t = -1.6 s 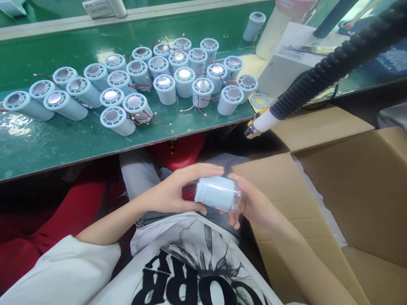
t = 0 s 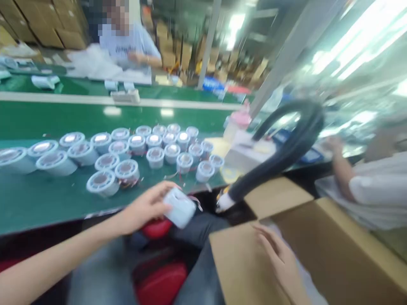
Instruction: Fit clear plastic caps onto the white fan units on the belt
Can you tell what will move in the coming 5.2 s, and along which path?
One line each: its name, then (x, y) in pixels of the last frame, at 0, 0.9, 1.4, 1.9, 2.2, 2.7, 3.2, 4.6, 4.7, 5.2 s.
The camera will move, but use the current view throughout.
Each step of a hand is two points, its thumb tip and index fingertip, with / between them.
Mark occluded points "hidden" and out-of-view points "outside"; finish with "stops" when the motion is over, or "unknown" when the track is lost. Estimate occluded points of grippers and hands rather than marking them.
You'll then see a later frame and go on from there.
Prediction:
pale blue-white fan unit: (179, 208) (202, 126) stops
clear plastic cap: (182, 210) (201, 128) stops
pale blue-white fan unit: (155, 158) (155, 158) (154, 159) (157, 215) (168, 273) (182, 255) (186, 256) (207, 270) (206, 271) (203, 279)
clear plastic cap: hidden hidden hidden (256, 254) (199, 238) (196, 262) (194, 258) (216, 273) (216, 274) (212, 281)
left hand: (177, 200)/(181, 186) (184, 123)/(180, 121) (166, 165)/(153, 158) (158, 190)/(167, 205) (186, 247)/(187, 260) (187, 290)/(193, 239) (186, 282)/(193, 236) outside/(215, 245) outside/(214, 245) outside/(211, 251)

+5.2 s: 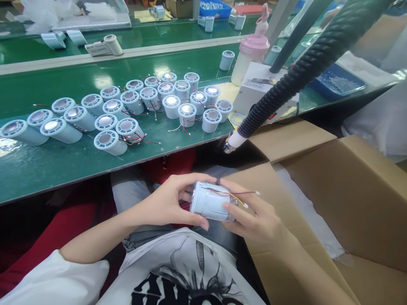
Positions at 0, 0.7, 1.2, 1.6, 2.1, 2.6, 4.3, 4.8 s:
pale blue-white fan unit: (211, 202) (205, 207) (203, 209) (203, 211) (203, 213) (202, 213) (187, 42) (202, 56)
clear plastic cap: (219, 203) (213, 209) (211, 211) (210, 213) (210, 215) (210, 215) (187, 46) (202, 60)
left hand: (209, 230)/(217, 183) (200, 235)/(214, 185) (196, 237)/(213, 187) (193, 238)/(213, 190) (192, 242)/(213, 193) (195, 238)/(214, 199) (198, 36)/(194, 36) (185, 85)/(189, 83)
right hand: (223, 211)/(218, 210) (218, 230)/(220, 195) (220, 213)/(218, 195) (222, 199)/(217, 204) (219, 187)/(204, 219) (220, 188)/(214, 240) unknown

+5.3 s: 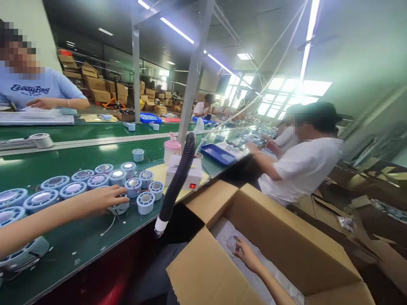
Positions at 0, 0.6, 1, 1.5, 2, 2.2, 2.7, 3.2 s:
pale blue-white fan unit: (120, 203) outside outside outside outside outside outside outside
clear plastic cap: (233, 245) (149, 293) outside outside outside outside outside outside
left hand: (109, 204)/(128, 202) (128, 301)/outside outside/(132, 299) outside/(139, 296) outside/(140, 298) outside/(140, 301) outside/(138, 303) outside
right hand: (229, 245)/(238, 250) outside/(130, 296) outside outside outside outside outside outside

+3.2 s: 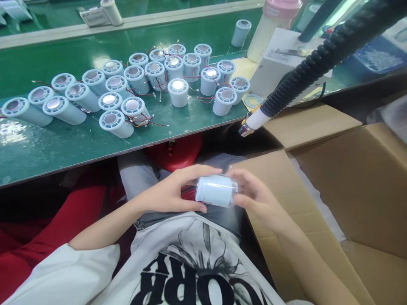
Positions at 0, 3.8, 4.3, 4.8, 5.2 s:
pale blue-white fan unit: (214, 191) outside stops
clear plastic cap: (221, 192) (211, 2) stops
pale blue-white fan unit: (178, 92) (170, 93) (172, 141) (185, 170) (194, 191)
clear plastic cap: hidden hidden hidden (212, 165) (218, 175)
left hand: (206, 214)/(223, 171) (182, 90)/(174, 85) (181, 113)/(186, 128) unknown

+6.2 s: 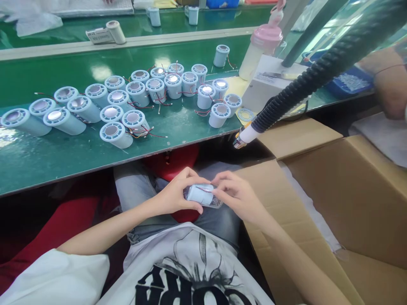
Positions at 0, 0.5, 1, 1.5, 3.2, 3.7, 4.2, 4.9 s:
pale blue-white fan unit: (200, 194) (202, 191) (206, 196) (206, 201) hidden hidden hidden hidden
clear plastic cap: (211, 197) (210, 193) (211, 198) (212, 202) hidden (183, 210) (186, 205) (191, 198)
pale blue-white fan unit: (116, 135) (116, 135) (116, 135) (116, 135) (116, 135) (116, 135) (112, 148) (171, 199)
left hand: (206, 213)/(210, 183) (204, 208)/(207, 179) (205, 212)/(211, 181) (203, 223)/(215, 181) outside (60, 254)/(82, 258) (111, 147)/(103, 145) (178, 200)/(179, 191)
right hand: (213, 191)/(217, 201) (219, 197)/(219, 193) (214, 215)/(214, 192) (216, 222)/(218, 196) unknown

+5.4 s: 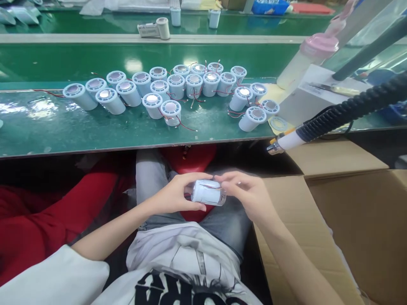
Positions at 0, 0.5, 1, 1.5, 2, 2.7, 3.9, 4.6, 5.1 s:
clear plastic cap: (213, 194) (214, 198) (215, 201) (215, 202) (245, 172) (259, 178) (239, 208) (236, 211) (232, 204)
pale blue-white fan unit: (207, 192) (207, 195) (208, 199) (209, 200) (238, 168) (243, 175) (228, 205) (225, 209) (223, 201)
left hand: (208, 212)/(214, 178) (205, 214)/(212, 176) (202, 222)/(214, 179) (202, 224)/(215, 181) (242, 166)/(242, 150) (245, 188)/(255, 159) (220, 230)/(241, 185) (212, 232)/(240, 189) (221, 219)/(232, 184)
right hand: (221, 185)/(226, 195) (219, 214)/(218, 192) (223, 212)/(220, 188) (224, 196)/(219, 190) (256, 170)/(245, 169) (267, 184)/(262, 171) (246, 220)/(244, 194) (244, 191)/(232, 209) (247, 198)/(227, 195)

